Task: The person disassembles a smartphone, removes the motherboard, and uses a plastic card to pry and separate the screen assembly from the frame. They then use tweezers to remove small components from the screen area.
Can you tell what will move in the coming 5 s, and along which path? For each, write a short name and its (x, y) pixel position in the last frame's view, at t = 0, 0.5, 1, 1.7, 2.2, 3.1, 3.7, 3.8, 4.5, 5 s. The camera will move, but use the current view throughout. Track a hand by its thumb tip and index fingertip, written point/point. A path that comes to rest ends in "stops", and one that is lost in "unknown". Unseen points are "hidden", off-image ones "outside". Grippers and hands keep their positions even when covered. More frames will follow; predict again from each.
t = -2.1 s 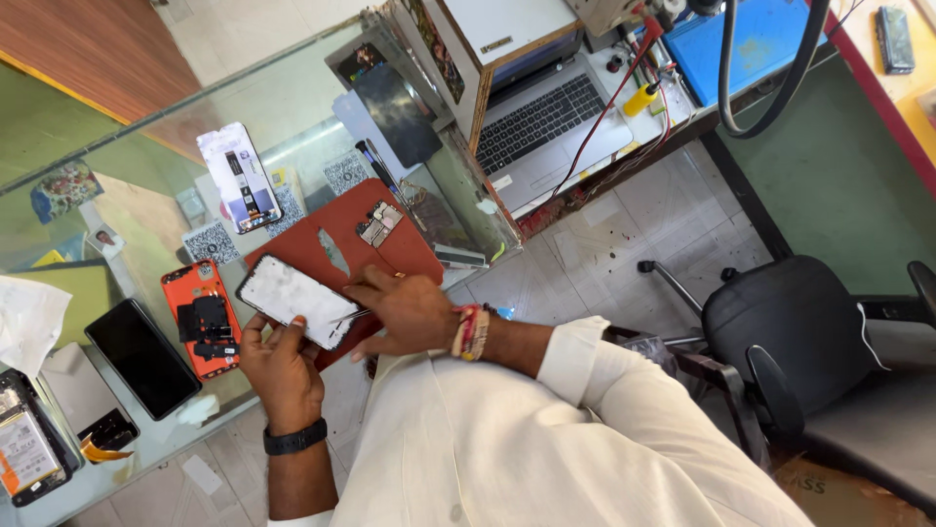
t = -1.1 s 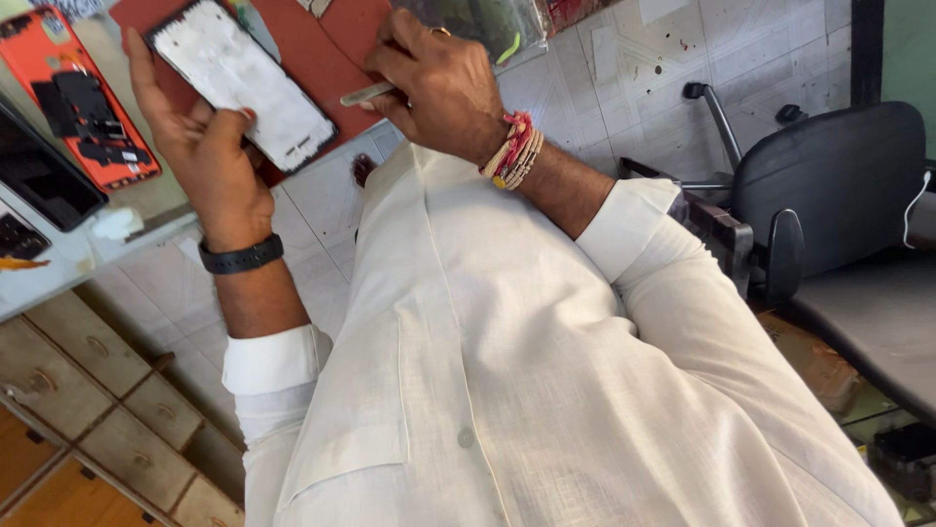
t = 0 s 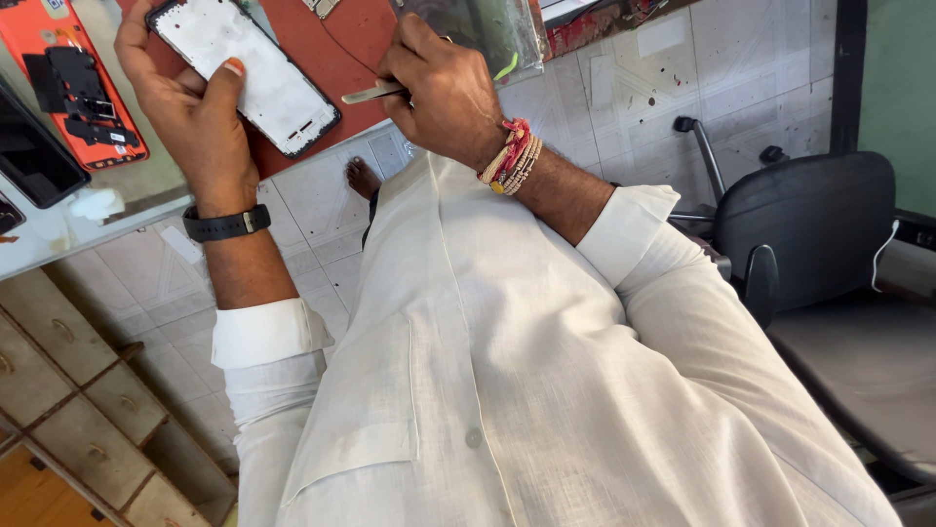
phone frame with white plate and black rim: (244, 70) (251, 74) (248, 71) (250, 69) (259, 75) (302, 69) (302, 72) (299, 78) (289, 95) (301, 88)
metal tweezers: (374, 92) (379, 101) (396, 97) (377, 102) (381, 102) (421, 29) (441, 113) (441, 112) (439, 102) (429, 113)
left hand: (234, 65)/(147, 5) (226, 61)/(155, 17) (227, 58)/outside (231, 58)/outside (239, 64)/(159, 7) (287, 60)/(209, 8) (286, 67)/(208, 35) (287, 75)/(207, 47) (299, 92)/(192, 78) (298, 78)/(204, 56)
right hand: (389, 88)/(392, 77) (386, 92)/(396, 79) (392, 114)/(397, 90) (397, 99)/(399, 92) (407, 96)/(408, 73) (426, 33)/(409, 16) (410, 104)/(416, 93) (411, 103)/(411, 93) (407, 96)/(404, 92) (397, 101)/(394, 98)

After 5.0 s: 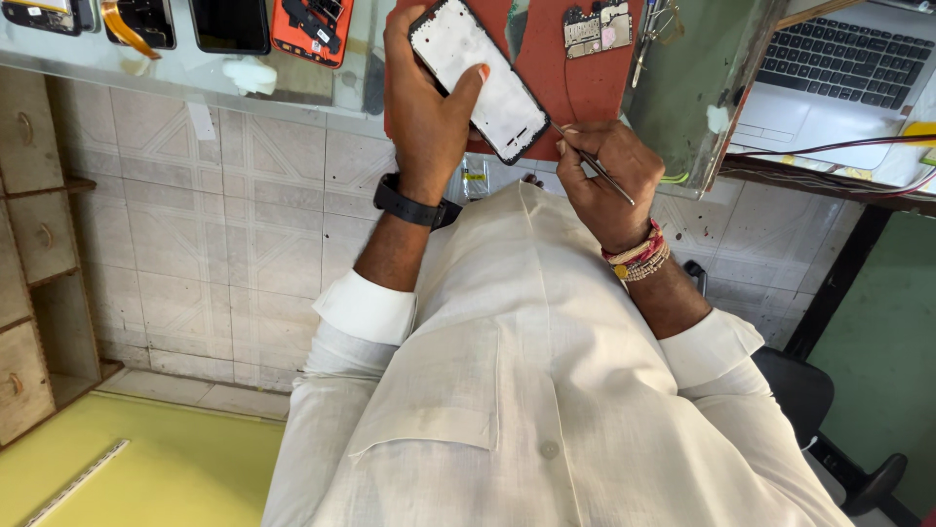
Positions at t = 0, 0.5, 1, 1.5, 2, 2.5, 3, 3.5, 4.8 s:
metal tweezers: (592, 164) (585, 171) (583, 176) (578, 178) (576, 178) (570, 166) (559, 138) (535, 106) (572, 166)
right hand: (567, 139)/(573, 137) (557, 140)/(565, 144) (560, 143)/(567, 147) (560, 143)/(566, 150) (553, 137)/(557, 142) (547, 130)/(551, 134) (538, 111)/(540, 116) (518, 87)/(519, 89) (536, 127)/(543, 131)

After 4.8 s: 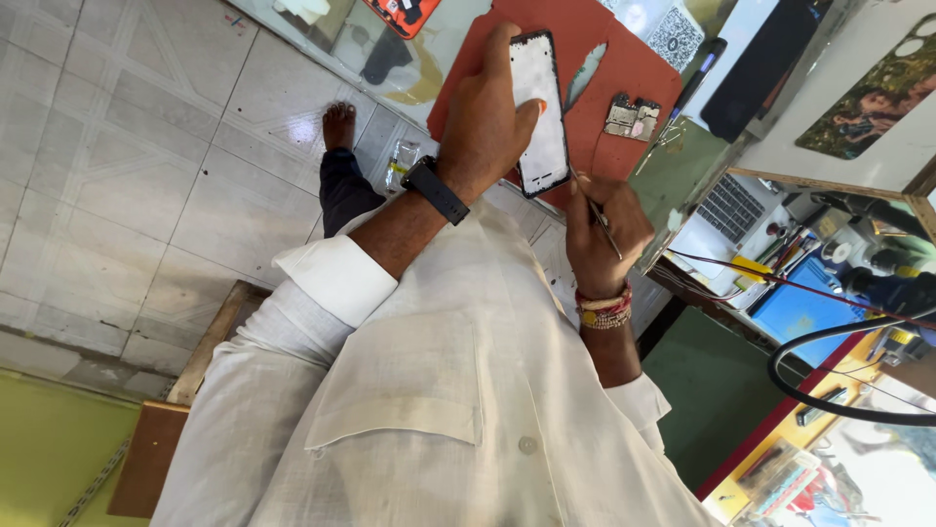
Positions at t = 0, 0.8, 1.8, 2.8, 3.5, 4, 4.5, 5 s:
phone frame with white plate and black rim: (537, 113) (537, 118) (542, 120) (540, 121) (542, 121) (534, 126) (536, 132) (547, 139)
metal tweezers: (597, 214) (586, 92) (599, 93) (608, 222) stops
left hand: (538, 102)/(511, 26) (543, 107)/(516, 31) (547, 111)/(520, 36) (539, 109)/(514, 38) (547, 107)/(521, 25) (539, 100)/(522, 60) (539, 102)/(517, 92) (556, 110)/(543, 82)
right hand: (576, 170)/(582, 176) (565, 69)/(570, 73) (570, 75)/(579, 82) (577, 180)/(585, 188) (587, 193)/(592, 195) (577, 201)/(584, 200) stops

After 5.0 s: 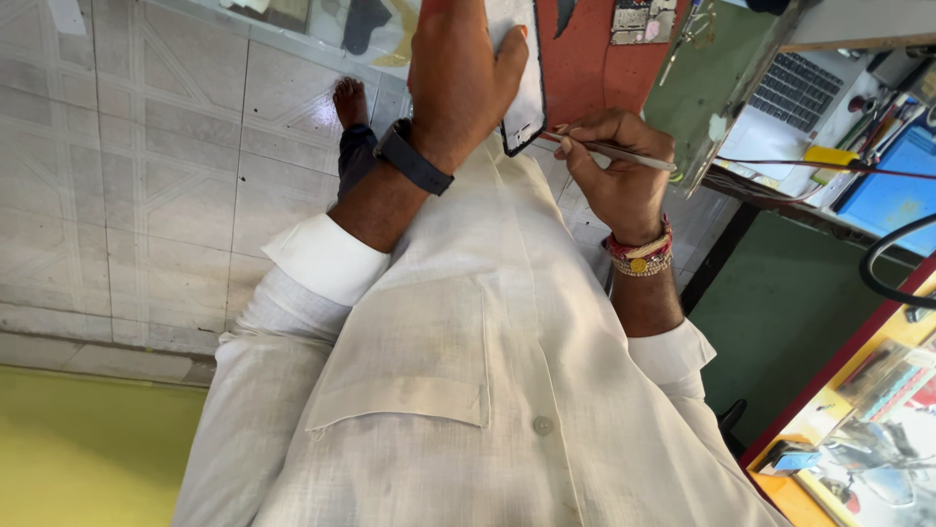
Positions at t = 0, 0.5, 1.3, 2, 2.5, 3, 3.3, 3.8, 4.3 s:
phone frame with white plate and black rim: (515, 64) (539, 71) (525, 68) (518, 72) (519, 68) (518, 69) (519, 69) (520, 57) (520, 55)
metal tweezers: (608, 151) (598, 155) (607, 156) (592, 166) (610, 157) (614, 153) (609, 144) (606, 144) (587, 166)
left hand: (520, 27)/outside (545, 41)/outside (529, 23)/(512, 6) (521, 31)/(492, 45) (520, 27)/(494, 38) (520, 30)/(491, 46) (522, 25)/(507, 23) (524, 16)/(503, 14) (522, 21)/(491, 19)

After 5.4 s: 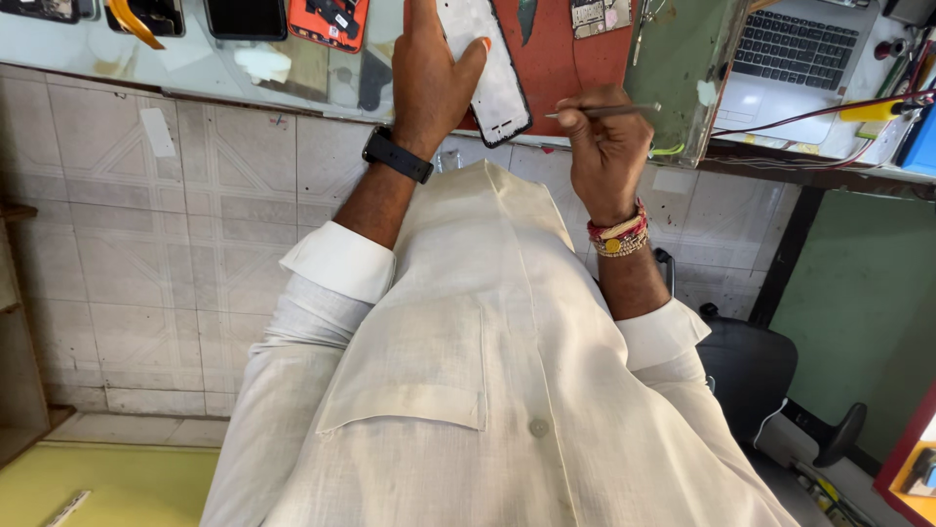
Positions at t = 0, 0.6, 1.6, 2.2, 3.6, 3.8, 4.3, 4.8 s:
phone frame with white plate and black rim: (484, 62) (493, 64) (499, 61) stops
metal tweezers: (603, 110) (555, 34) (555, 29) (539, 28) (543, 25) (543, 27) (548, 21) (547, 19)
left hand: (481, 43)/outside (494, 42)/outside (497, 45)/outside (496, 52)/outside (496, 49)/outside (497, 50)/outside (499, 46)/outside (503, 45)/outside
right hand: (564, 110)/(568, 111) (518, 20)/(534, 14) (520, 3)/(533, 5) outside/(526, 4) outside outside outside outside

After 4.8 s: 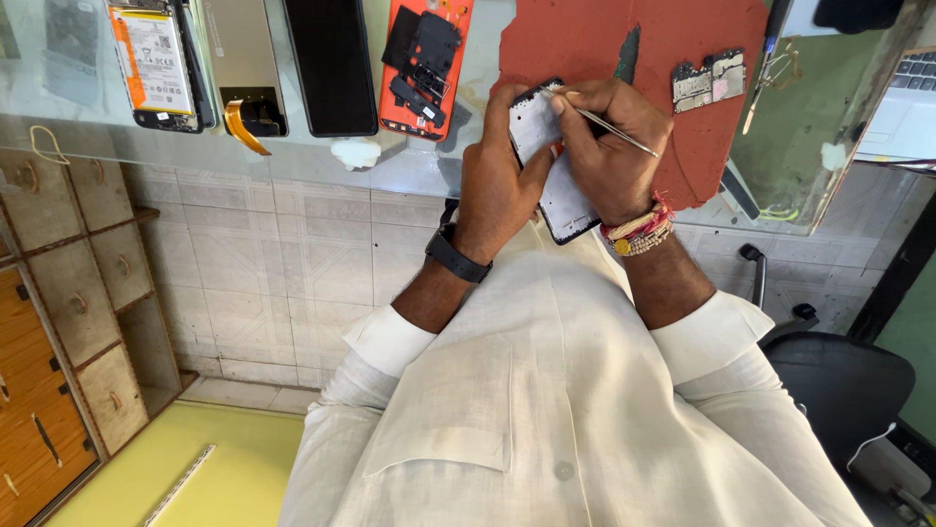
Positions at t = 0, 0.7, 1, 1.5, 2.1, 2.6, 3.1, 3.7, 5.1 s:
metal tweezers: (603, 123) (598, 129) (601, 127) (603, 129) (604, 130) (607, 126) (606, 123) (614, 125) (628, 103)
right hand: (562, 99)/(571, 102) (556, 104)/(568, 105) (558, 102)/(569, 107) (558, 103)/(570, 106) (561, 103)/(572, 106) (567, 97)/(575, 99) (564, 99)/(574, 102) (575, 90)/(587, 98) (574, 81)/(588, 91)

